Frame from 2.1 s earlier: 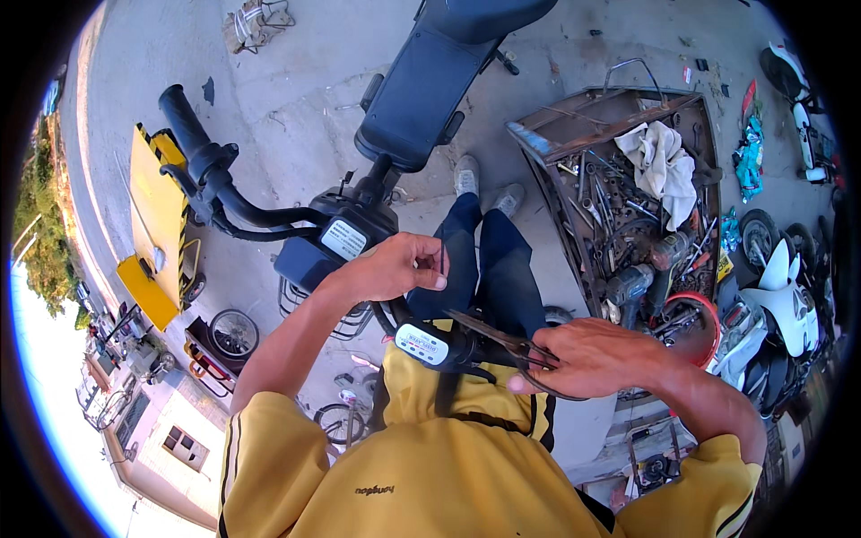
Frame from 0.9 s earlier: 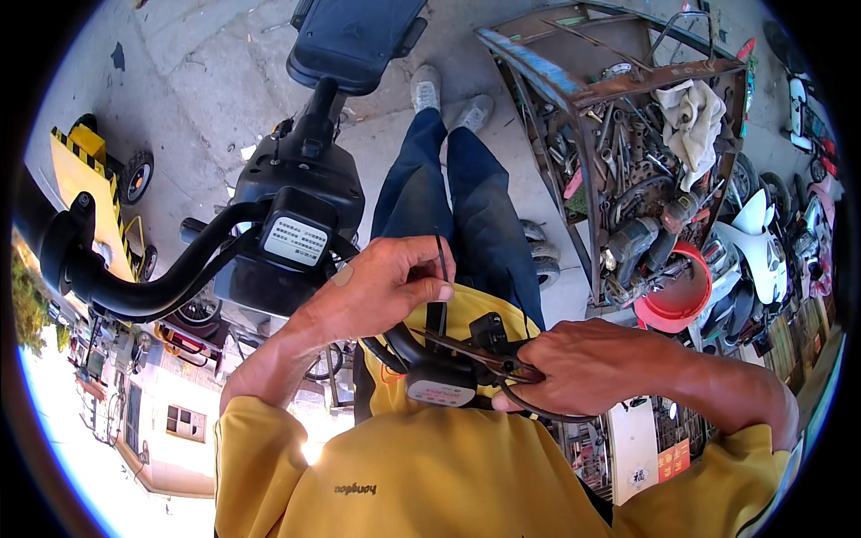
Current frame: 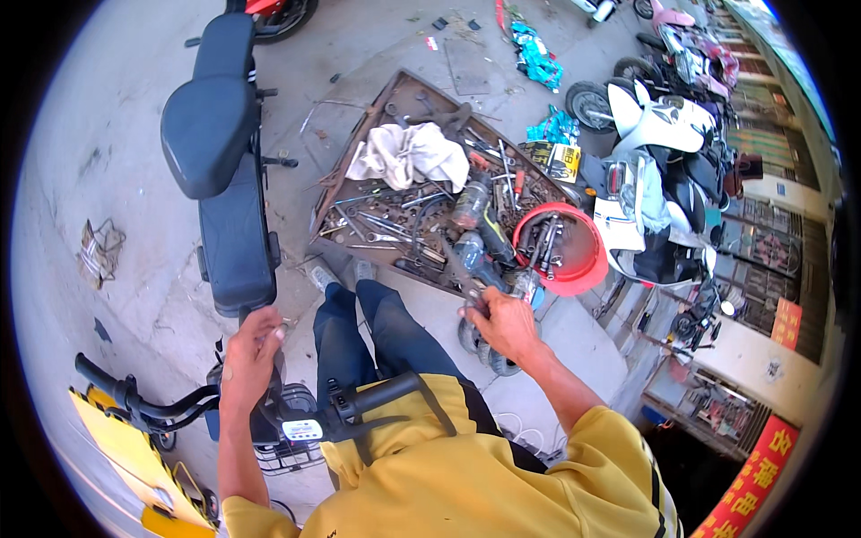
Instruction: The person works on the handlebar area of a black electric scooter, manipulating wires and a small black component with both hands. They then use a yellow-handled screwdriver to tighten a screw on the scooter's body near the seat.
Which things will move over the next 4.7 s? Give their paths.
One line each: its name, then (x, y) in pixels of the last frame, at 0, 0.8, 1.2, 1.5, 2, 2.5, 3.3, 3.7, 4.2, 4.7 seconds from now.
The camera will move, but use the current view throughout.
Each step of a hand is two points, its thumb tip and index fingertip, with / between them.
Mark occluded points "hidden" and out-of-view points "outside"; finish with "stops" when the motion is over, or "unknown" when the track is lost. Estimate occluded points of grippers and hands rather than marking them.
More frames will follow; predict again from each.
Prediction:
black electric scooter: (235, 229) (235, 229) (235, 229) (235, 229) (235, 229) (224, 369) (243, 392) (231, 398) (244, 431) (246, 460)
metal scissors: (464, 280) (389, 279) (325, 273) (311, 244) hidden hidden hidden hidden hidden hidden
left hand: (277, 336)/(272, 315) (340, 489)/(311, 473) (357, 487)/(288, 483) (342, 482)/(284, 475) (340, 493)/(285, 486) (428, 521)/(408, 505) (420, 497)/(399, 474) (372, 512)/(364, 503) outside outside
right hand: (461, 315)/(486, 309) (400, 297)/(380, 306) (324, 291)/(331, 291) (325, 256)/(335, 241) (295, 238)/(300, 217) (381, 486)/(372, 467) (396, 515)/(390, 507) (357, 536)/(352, 525) outside outside

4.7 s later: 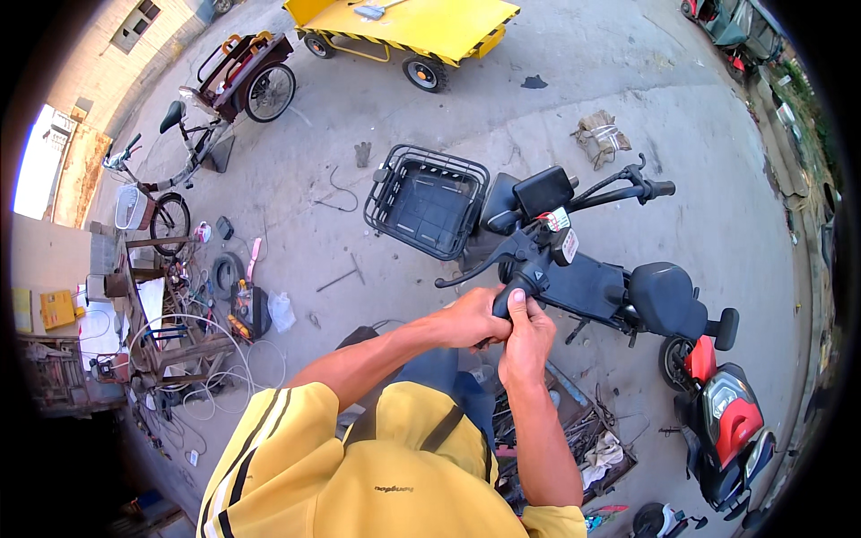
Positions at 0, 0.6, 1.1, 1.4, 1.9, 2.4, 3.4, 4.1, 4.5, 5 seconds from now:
black electric scooter: (585, 286) (496, 181) (371, 147) (367, 141) (324, 141) (378, 150) (478, 166) stops
left hand: (509, 328)/(502, 328) (424, 163)/(425, 171) (355, 100)/(349, 106) (336, 84)/(331, 90) (300, 117)/(296, 122) (294, 137)/(293, 132) (424, 291)/(416, 291) (430, 193)/(430, 190) (467, 170)/(468, 156) (474, 170)/(474, 154)
right hand: (517, 289)/(500, 290) (442, 131)/(429, 146) (367, 76)/(367, 85) (348, 67)/(349, 73) (366, 114)/(375, 120) (473, 198)/(483, 200) (498, 344)/(502, 341) (450, 224)/(449, 225) (466, 188)/(475, 175) (467, 187)/(482, 172)

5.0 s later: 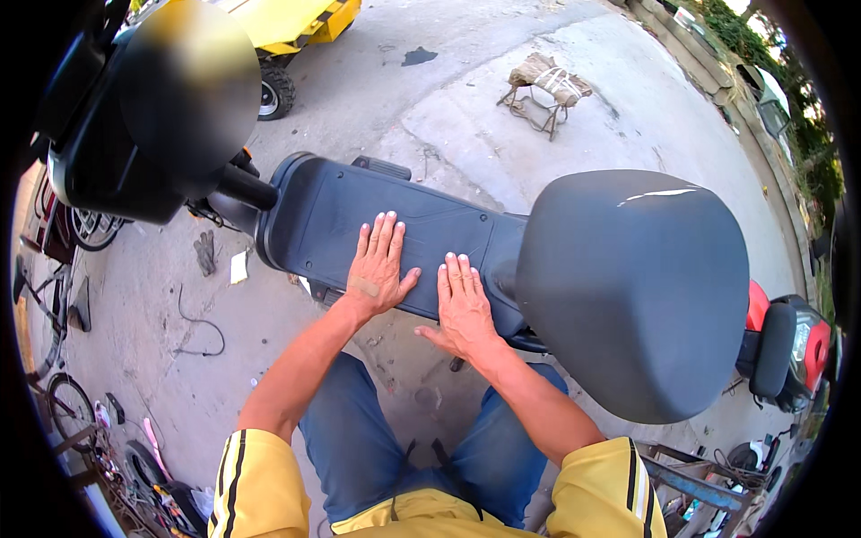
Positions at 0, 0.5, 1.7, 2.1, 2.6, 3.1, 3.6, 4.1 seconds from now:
left hand: (417, 267)/(400, 220) (462, 251)/(467, 221) (467, 302)/(461, 260) (509, 331)/(504, 297) (503, 327)/(501, 298) (484, 330)/(481, 297) (495, 332)/(490, 296) (503, 321)/(497, 288)
right hand: (421, 328)/(446, 266) (490, 329)/(501, 306) unknown

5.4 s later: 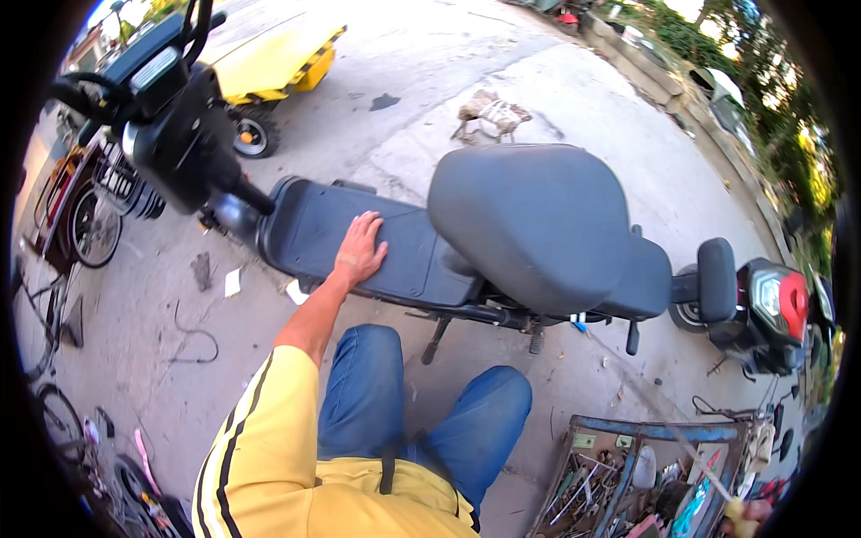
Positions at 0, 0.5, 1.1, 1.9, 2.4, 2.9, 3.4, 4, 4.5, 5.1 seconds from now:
yellow-handled screwdriver: (727, 500) (448, 295) (484, 236) (461, 247) (458, 260) (447, 251) (446, 264) (429, 255) (396, 274) (421, 247)
left hand: (383, 244)/(379, 220) (389, 247)/(392, 236) (438, 279)/(444, 255) (431, 279)/(434, 276) (417, 275)/(421, 274) (419, 274)/(423, 273) (416, 275)/(419, 272) (419, 277)/(425, 267) (417, 284)/(422, 275) (415, 277)/(414, 273)

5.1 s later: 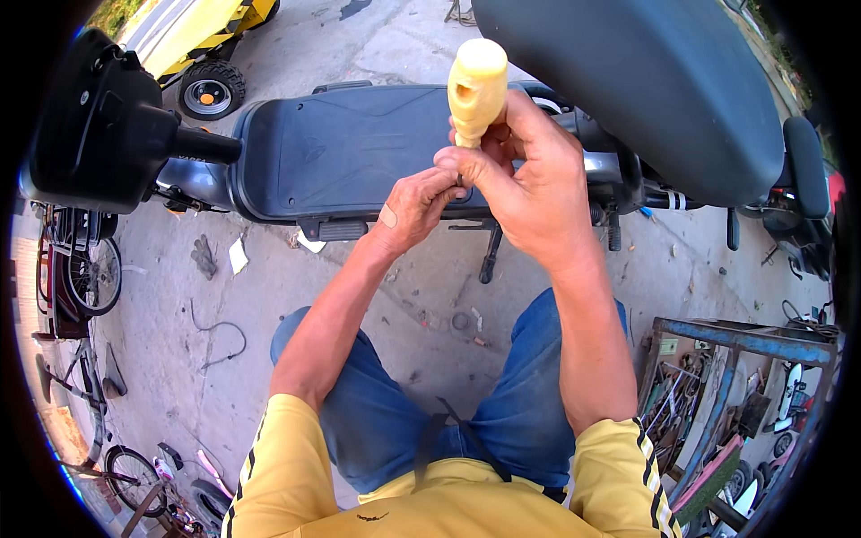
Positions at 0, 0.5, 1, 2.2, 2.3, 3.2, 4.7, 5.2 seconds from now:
yellow-handled screwdriver: (468, 137) (459, 130) (484, 146) (456, 135) (452, 140) (468, 117) (564, 62) outside
left hand: (462, 194)/(457, 187) (458, 198)/(455, 187) (452, 196)/(449, 186) (460, 188)/(463, 177) (459, 191)/(464, 179) (425, 166)/(406, 120) outside/(517, 37) outside
right hand: (444, 162)/(463, 112) (438, 150)/(448, 113) (425, 156)/(468, 130) (446, 155)/(467, 111) (435, 165)/(453, 124) (445, 138)/(474, 118) unknown

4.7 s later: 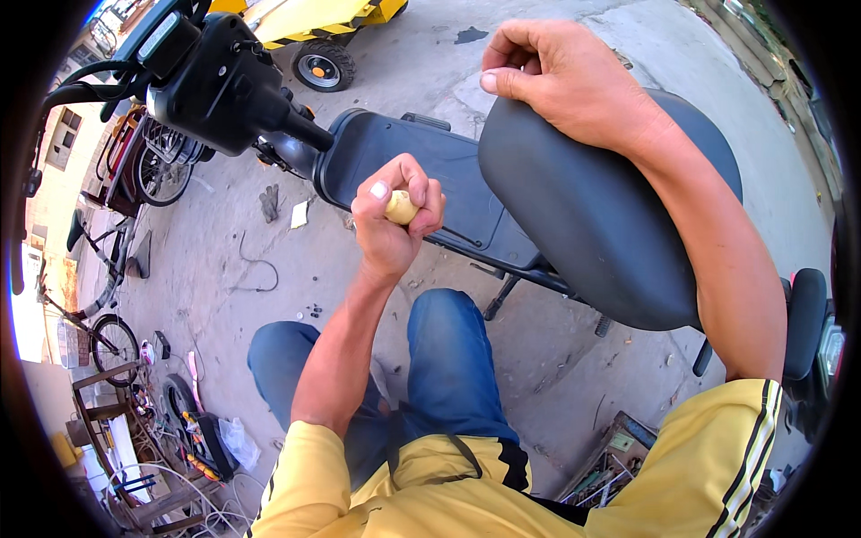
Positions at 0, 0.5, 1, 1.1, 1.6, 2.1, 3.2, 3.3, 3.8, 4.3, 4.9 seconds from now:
yellow-handled screwdriver: (409, 211) (436, 169) (358, 197) (373, 197) (248, 145) (267, 161) (274, 166) (276, 169) (285, 163) (280, 178) hidden
left hand: (376, 177)/(410, 195) (420, 130)/(446, 165) (394, 193)/(380, 201) (395, 204)/(394, 199) (284, 164)/(290, 159) (299, 193)/(302, 193) (307, 191)/(309, 190) (308, 194)/(312, 191) (312, 196)/(318, 191) (310, 194)/(316, 189) (278, 175)/(266, 158)
right hand: (490, 78)/(503, 75) (489, 69)/(495, 69) (366, 92)/(364, 59) (317, 141)/(307, 101) (215, 141)/(210, 128) (229, 163)/(221, 155) (241, 163)/(230, 161) (242, 165)/(231, 162) (246, 164)/(240, 153) (244, 178)/(239, 170) (248, 178)/(242, 173)

